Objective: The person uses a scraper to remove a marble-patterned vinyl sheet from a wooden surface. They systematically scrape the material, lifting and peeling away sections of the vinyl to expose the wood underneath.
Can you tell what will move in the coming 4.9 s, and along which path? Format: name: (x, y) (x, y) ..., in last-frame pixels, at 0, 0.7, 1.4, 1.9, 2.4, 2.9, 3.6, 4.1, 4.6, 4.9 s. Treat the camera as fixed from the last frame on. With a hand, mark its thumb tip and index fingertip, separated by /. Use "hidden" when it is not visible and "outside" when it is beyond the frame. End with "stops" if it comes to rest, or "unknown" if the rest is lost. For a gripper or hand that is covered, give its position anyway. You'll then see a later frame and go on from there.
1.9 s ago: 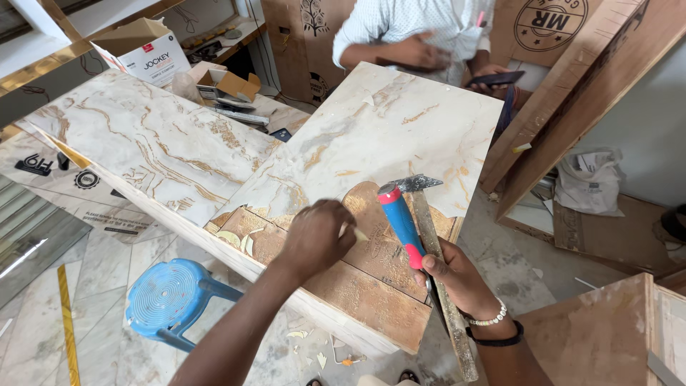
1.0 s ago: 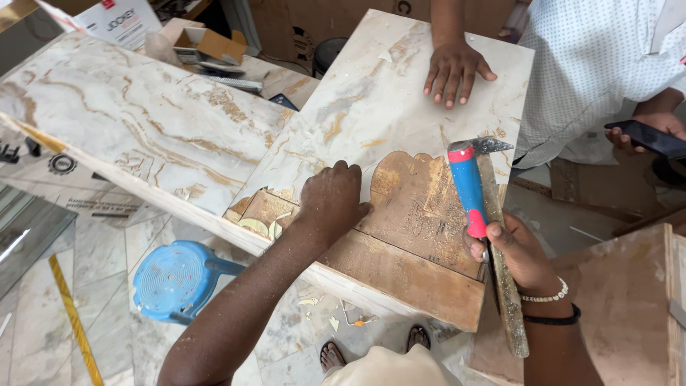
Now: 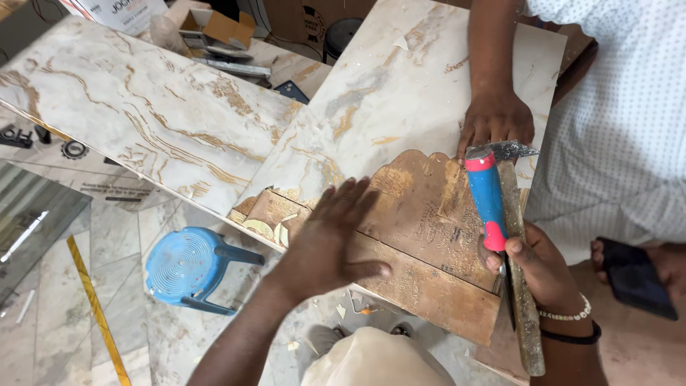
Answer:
chisel scraper with blue and red handle: (494, 236) (488, 304) (452, 188) (446, 224) (463, 314) (249, 355) outside outside outside outside
hammer with wooden handle: (518, 244) (511, 315) (453, 225) (519, 276) outside outside outside outside outside outside
blue plastic stool: (183, 266) (183, 266) (183, 266) (183, 266) (183, 266) (183, 266) (183, 266) (257, 293) (253, 334) outside
left hand: (393, 275)/(375, 191) (380, 312)/(399, 226) (416, 202)/(432, 115) (474, 276)/(492, 224) (469, 360)/(490, 330) (262, 385)/(267, 321) (251, 367)/(267, 371) (242, 328)/(241, 341) (261, 383)/(259, 380) outside
right hand: (515, 242)/(489, 242) (480, 318)/(481, 308) (437, 219)/(458, 185) (477, 274)/(477, 254) outside (360, 350)/(370, 329) outside outside outside outside

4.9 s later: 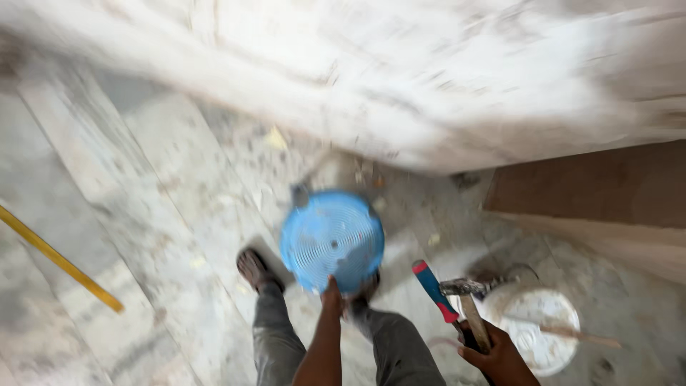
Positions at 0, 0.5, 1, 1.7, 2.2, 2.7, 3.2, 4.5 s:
chisel scraper with blue and red handle: (449, 313) (581, 122) outside outside outside outside hidden hidden
hammer with wooden handle: (475, 322) (617, 192) outside outside outside outside hidden hidden
blue plastic stool: (332, 242) (513, 160) stops
left hand: (330, 269)/(332, 288) (401, 109)/(386, 39) outside unknown
right hand: (462, 350)/(464, 331) (583, 183)/(569, 169) outside outside outside outside unknown

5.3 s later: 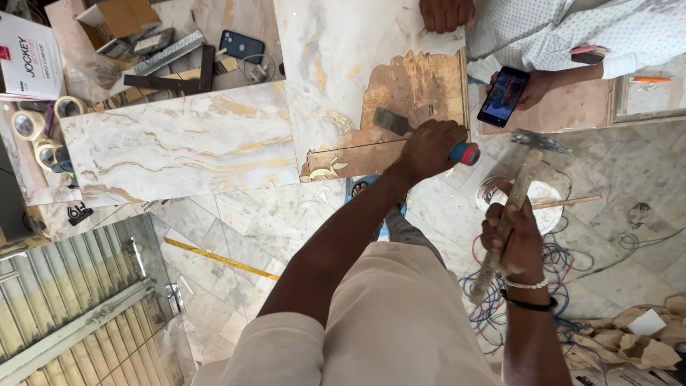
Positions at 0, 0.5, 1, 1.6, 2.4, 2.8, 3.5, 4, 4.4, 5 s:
chisel scraper with blue and red handle: (427, 136) (417, 123) (420, 131) (419, 135) (413, 130) (411, 123) (412, 139) (416, 136) (408, 146) (401, 141)
hammer with wooden handle: (511, 209) (496, 208) (519, 205) (491, 203) (524, 206) (504, 224) (481, 199) (480, 190) (420, 111) (415, 103)
left hand: (458, 156)/(461, 139) (453, 131)/(450, 118) (454, 137)/(453, 125) (443, 142)/(446, 133) (441, 146)/(439, 130) (427, 138)/(426, 123) (440, 158)/(435, 142) (438, 158)/(436, 139) (414, 154)/(422, 138) (253, 123)/(233, 127)
right hand: (511, 204)/(499, 185) (499, 196)/(493, 187) (537, 194)/(523, 188) (504, 187)/(493, 187) (528, 194)/(514, 196) (509, 213)/(495, 214) (484, 191)/(469, 193) (475, 181)/(465, 186) (422, 124)/(427, 105) (413, 158)/(411, 140)

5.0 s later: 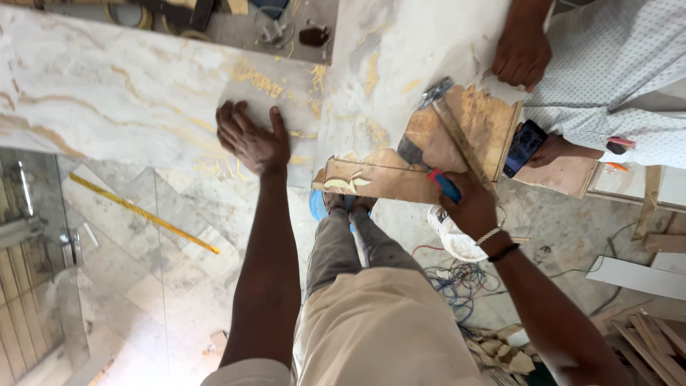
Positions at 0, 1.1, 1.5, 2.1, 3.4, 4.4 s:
chisel scraper with blue and red handle: (434, 175) (416, 193) (409, 181) (418, 167) (415, 151) (418, 155)
torn piece of marble-patterned vinyl: hidden hidden hidden hidden (381, 118) (398, 68)
left hand: (273, 106)/(244, 104) (270, 109)/(240, 106) (272, 108)/(241, 105) (328, 138)/(295, 108) (358, 142)/(360, 135) (328, 66)/(336, 60)
right hand: (442, 197)/(446, 178) (420, 214)/(428, 195) (409, 199)/(415, 183) (421, 189)/(420, 165) (415, 180)/(420, 157) (416, 187)/(422, 156)

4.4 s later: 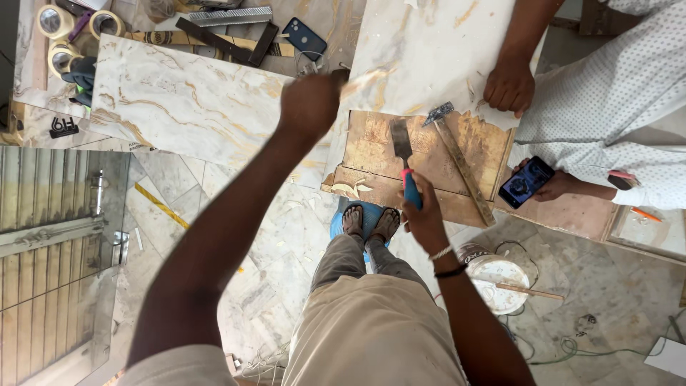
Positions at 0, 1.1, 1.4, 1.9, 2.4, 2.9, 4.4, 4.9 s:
chisel scraper with blue and red handle: (407, 173) (395, 182) (392, 176) (395, 179) (397, 180) (394, 174) stops
torn piece of marble-patterned vinyl: (362, 81) (287, 121) stops
left hand: (331, 90)/(339, 86) (398, 193)/(402, 194) (397, 183)/(396, 189) (397, 182)/(403, 199) (402, 182)/(398, 195) (398, 175)/(395, 193) (396, 178)/(401, 193) (394, 171)/(407, 183)
right hand: (404, 201)/(411, 174) (386, 201)/(397, 186) (386, 197)/(396, 179) (402, 191)/(402, 178) (409, 195)/(400, 180) (408, 191)/(396, 179) (405, 183)/(392, 195) (408, 182)/(395, 187)

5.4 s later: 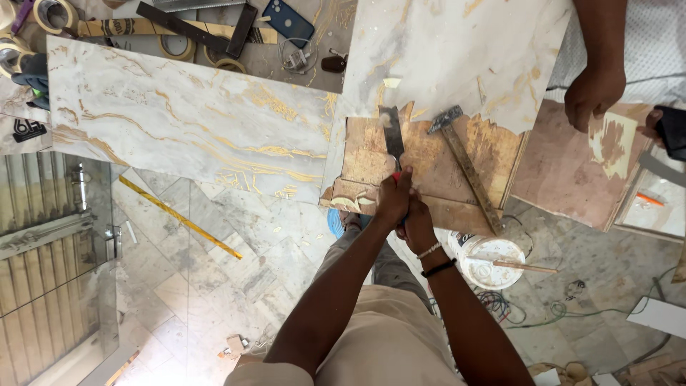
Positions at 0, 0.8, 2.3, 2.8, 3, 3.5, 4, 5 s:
chisel scraper with blue and red handle: (399, 174) (381, 174) (369, 164) (404, 182) (418, 185) (424, 172) stops
left hand: (410, 169)/(410, 190) (388, 165)/(391, 189) (372, 156)/(374, 182) (354, 124)/(337, 108) (362, 120)/(342, 105) (352, 99)/(345, 104) stops
right hand: (415, 192)/(395, 199) (388, 196)/(377, 197) (368, 182)/(358, 195) (396, 208)/(397, 214) (404, 209)/(406, 210) (413, 198)/(414, 202) stops

